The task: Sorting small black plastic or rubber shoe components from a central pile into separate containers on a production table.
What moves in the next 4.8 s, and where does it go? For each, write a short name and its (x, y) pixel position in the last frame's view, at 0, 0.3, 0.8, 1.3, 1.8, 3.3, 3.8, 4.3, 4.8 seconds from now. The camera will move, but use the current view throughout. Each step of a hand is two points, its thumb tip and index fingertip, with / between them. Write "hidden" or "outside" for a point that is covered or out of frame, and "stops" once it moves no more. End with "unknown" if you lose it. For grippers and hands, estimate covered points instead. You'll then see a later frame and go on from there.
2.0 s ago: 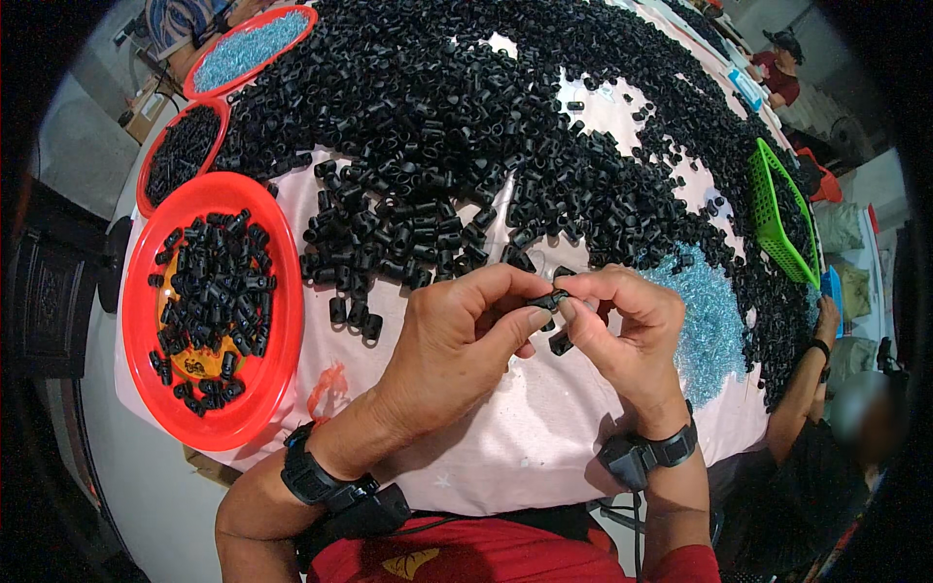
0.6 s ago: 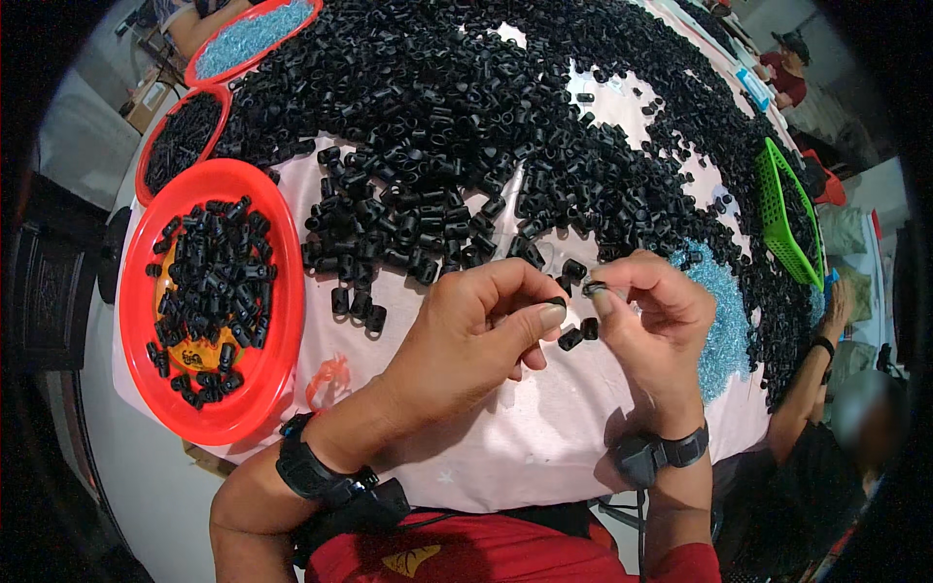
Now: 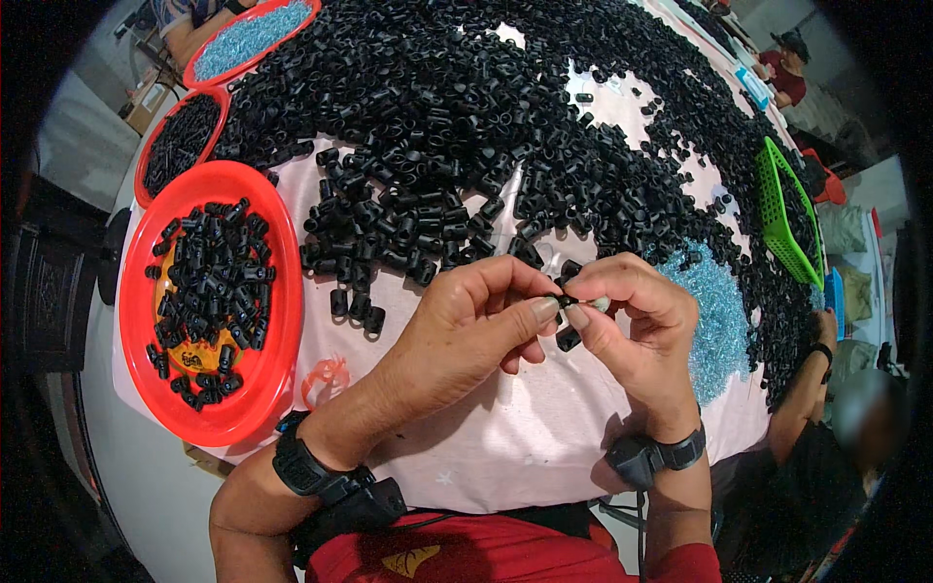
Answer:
small black plastic sleeve: (555, 300) (554, 297) (550, 299) (548, 310) (544, 319) (549, 293) (551, 291) (552, 299) (554, 307)
small black plastic cap: (570, 302) (568, 298) (568, 298) (563, 308) (555, 318) (555, 299) (553, 293) (555, 300) (557, 308)
left hand: (552, 304)/(558, 299) (552, 303)/(556, 296) (551, 308)/(555, 294) (546, 323)/(548, 308) (536, 328)/(536, 321) (545, 303)/(544, 292) (548, 300)/(555, 299) (553, 303)/(569, 308) (552, 299)/(575, 333)
right hand: (571, 314)/(571, 290) (569, 315)/(570, 289) (576, 308)/(572, 288) (572, 319)/(572, 301) (571, 329)/(572, 312) (563, 320)/(560, 285) (542, 332)/(551, 270) (544, 332)/(546, 273) (538, 333)/(545, 284)

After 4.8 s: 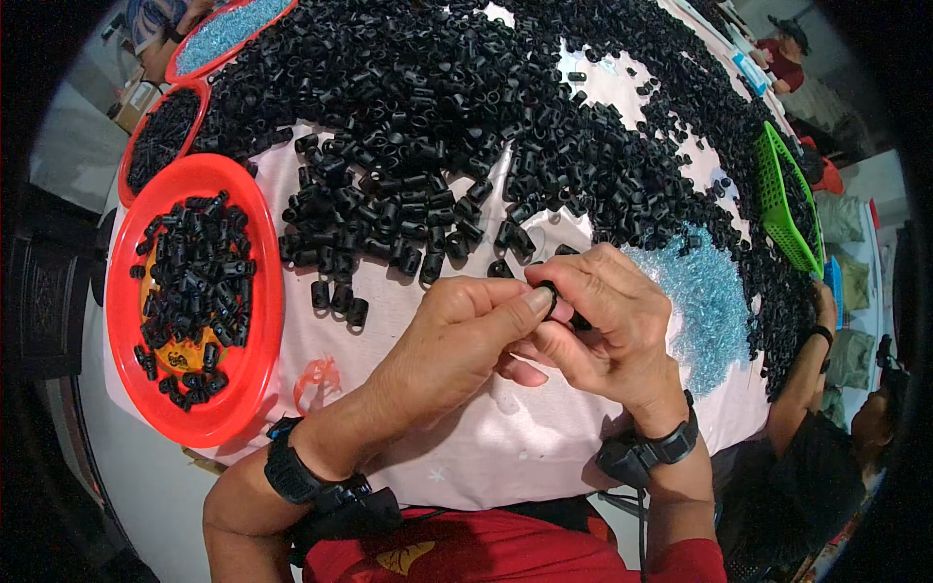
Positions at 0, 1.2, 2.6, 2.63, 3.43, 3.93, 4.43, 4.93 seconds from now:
small black plastic sleeve: (547, 294) (540, 284) (499, 242) (501, 241) (500, 239) (523, 265) (524, 271) (527, 279)
small black plastic cap: (550, 296) (543, 285) (561, 251) (562, 251) hidden hidden hidden hidden
small black plastic cap: hidden hidden hidden hidden (533, 237) (543, 254) (556, 262) (547, 275)
left hand: (545, 287)/(569, 322) (539, 281)/(563, 293) (494, 250)/(505, 226) (493, 252)/(506, 228) (492, 241)/(502, 221) (527, 273)/(533, 251) (524, 277)/(533, 262) (528, 286)/(531, 267)
right hand: (530, 322)/(537, 271) (535, 319)/(534, 265) (574, 278)/(566, 258) (577, 269)/(571, 250) (556, 246)/(546, 222) (554, 265)/(542, 234) (555, 278)/(550, 250) (548, 283)/(546, 261)

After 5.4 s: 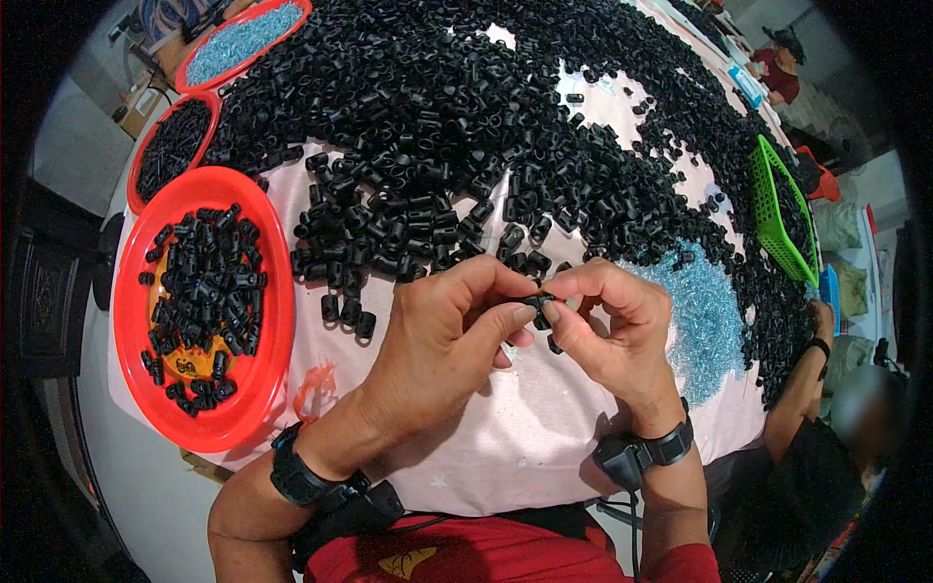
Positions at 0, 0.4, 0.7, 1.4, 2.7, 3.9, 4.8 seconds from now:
small black plastic sleeve: (528, 302) (527, 304) (527, 308) (531, 290) hidden (538, 309) (543, 315)
left hand: (523, 308)/(529, 299) (519, 312)/(528, 303) (522, 314)/(534, 301) (529, 295)/(530, 293) (543, 297)/(560, 316) (535, 301)/(560, 329) (537, 297)/(565, 335)
right hand: (548, 308)/(550, 289) (551, 312)/(551, 298) (550, 315)/(552, 303) (547, 313)/(547, 278) (531, 330)/(529, 274) (518, 335)/(530, 281) (522, 341)/(532, 293)

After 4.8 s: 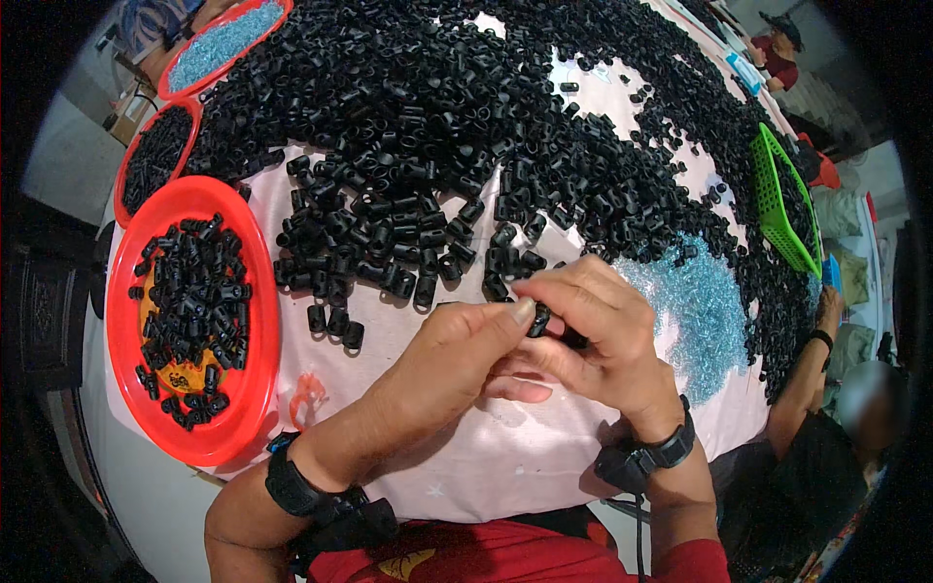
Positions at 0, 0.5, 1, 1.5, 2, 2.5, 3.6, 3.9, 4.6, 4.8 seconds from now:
small black plastic sleeve: (538, 319) (550, 316) (550, 309) (568, 315) (551, 306) (147, 284) hidden hidden hidden hidden
small black plastic cap: (539, 318) (552, 314) (554, 302) (573, 306) (553, 305) (147, 279) hidden hidden hidden hidden
small black plastic sleeve: hidden hidden hidden hidden hidden hidden (495, 311) (497, 307) (520, 308) (521, 308)
left hand: (531, 301)/(561, 339) (541, 310)/(558, 322) (537, 299)/(550, 315) (521, 288)/(535, 297) (552, 311)/(558, 334) (123, 286)/(158, 256) (485, 322)/(500, 299) (479, 320)/(496, 295) (513, 323)/(529, 286) (525, 324)/(536, 288)
right hand: (517, 346)/(525, 296) (523, 345)/(536, 277) (529, 335)/(541, 278) (534, 328)/(557, 284) (524, 333)/(539, 279) (555, 298)/(546, 273) (611, 274)/(598, 257) (587, 306)/(583, 290) (560, 324)/(566, 309) (559, 328)/(565, 314)

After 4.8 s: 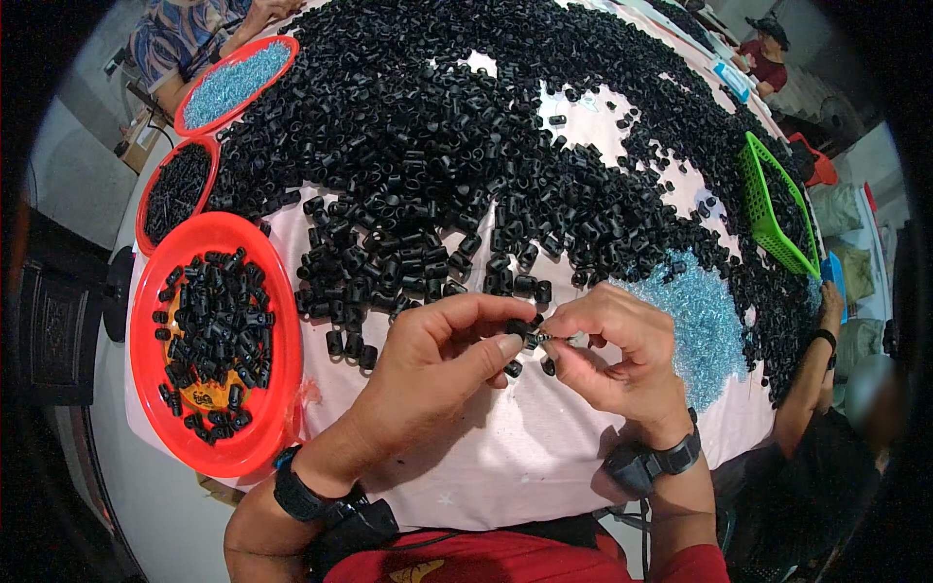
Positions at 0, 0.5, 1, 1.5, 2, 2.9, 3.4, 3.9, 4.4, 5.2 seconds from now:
small black plastic sleeve: (518, 329) (520, 332) (528, 333) (480, 282) (515, 312) (524, 324) (524, 335) (522, 345) (520, 328) (539, 330)
small black plastic cap: hidden hidden hidden (549, 337) (536, 345) (550, 321) (538, 333) (533, 343) (526, 327) (540, 331)
left hand: (521, 343)/(531, 310) (511, 332)/(519, 311) (509, 332)/(523, 317) (463, 287)/(473, 272) (501, 319)/(513, 297) (520, 332)/(528, 311) (527, 344)/(529, 322) (522, 350)/(525, 340) (517, 340)/(519, 326) (532, 334)/(544, 333)
right hand: (553, 346)/(557, 333) (544, 347)/(549, 339) (550, 347)/(544, 329) (570, 314)/(564, 293) (545, 329)/(550, 316) (558, 325)/(554, 307) (547, 337)/(546, 324) (548, 349)/(547, 335) (543, 340)/(538, 323) (521, 361)/(518, 300)

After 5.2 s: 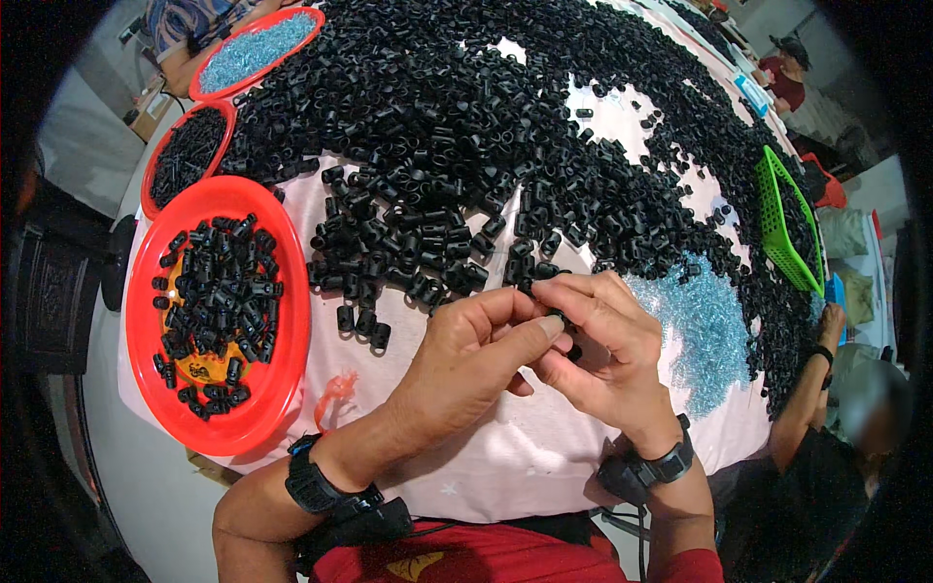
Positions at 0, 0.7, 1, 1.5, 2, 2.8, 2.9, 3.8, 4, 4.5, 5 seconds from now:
small black plastic sleeve: (558, 319) (551, 328) (565, 321) (576, 326) (339, 232) hidden hidden hidden hidden hidden hidden
small black plastic cap: (561, 319) (554, 323) (570, 315) (582, 319) (341, 233) hidden hidden hidden hidden hidden hidden
left hand: (552, 322)/(563, 323) (546, 314)/(570, 348) (529, 301)/(556, 316) (542, 306)/(560, 317) (329, 236)/(389, 240) (528, 282)/(542, 244) (527, 292)/(544, 257) (515, 311)/(539, 281) (522, 311)/(530, 289) (539, 314)/(541, 294) (512, 314)/(531, 278)
right hand: (537, 350)/(541, 287) (530, 350)/(541, 302) (541, 337)/(552, 288) (547, 340)/(562, 289) (565, 349)/(574, 339) (567, 278)/(551, 248) (585, 280)/(568, 251) (631, 281)/(620, 272) (618, 297)/(615, 289) (614, 291)/(614, 290) (588, 304)/(597, 312)

